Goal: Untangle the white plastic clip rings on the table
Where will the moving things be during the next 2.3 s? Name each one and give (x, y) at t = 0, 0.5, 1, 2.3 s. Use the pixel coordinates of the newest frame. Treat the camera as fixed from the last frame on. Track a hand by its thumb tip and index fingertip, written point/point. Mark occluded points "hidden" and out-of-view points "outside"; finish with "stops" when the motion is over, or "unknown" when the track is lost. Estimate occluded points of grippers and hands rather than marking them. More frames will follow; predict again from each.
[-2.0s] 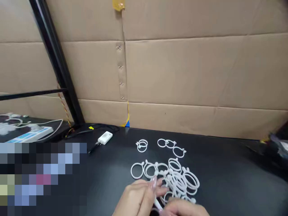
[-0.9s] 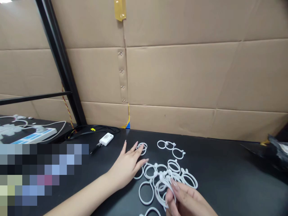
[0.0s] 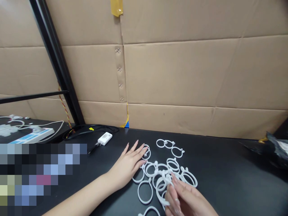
white plastic clip ring: (168, 187) (168, 186) (167, 185) (174, 184)
left hand: (145, 162)/(149, 148) (146, 161)/(149, 147) (146, 162)/(150, 153) (140, 149)/(141, 144)
right hand: (172, 175)/(175, 199) (171, 173)/(161, 182) (173, 172)/(161, 181) (178, 167)/(187, 198)

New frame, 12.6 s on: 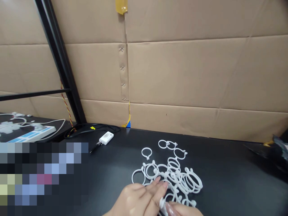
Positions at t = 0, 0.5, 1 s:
small white plastic clip ring: (164, 208) (167, 200) hidden
left hand: (157, 201)/(166, 186) (165, 198)/(174, 179) (145, 158)/(148, 146)

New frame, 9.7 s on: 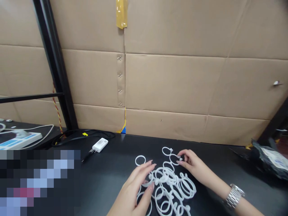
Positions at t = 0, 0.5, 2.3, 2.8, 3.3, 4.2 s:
white plastic clip ring: (175, 160) (181, 159) (159, 194) (167, 185) (162, 187) (164, 182)
left hand: (149, 185)/(155, 167) (150, 185)/(157, 169) outside/(161, 177) (164, 203)/(160, 178) (158, 195)/(158, 190) (156, 195)/(160, 195)
right hand: (179, 160)/(179, 157) (179, 159)/(184, 165) unknown

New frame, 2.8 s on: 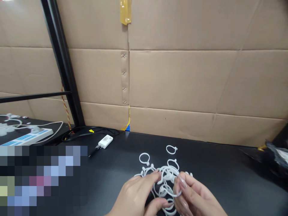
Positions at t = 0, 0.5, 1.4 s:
left hand: (168, 201)/(164, 176) (162, 192)/(162, 188) (161, 193)/(165, 193)

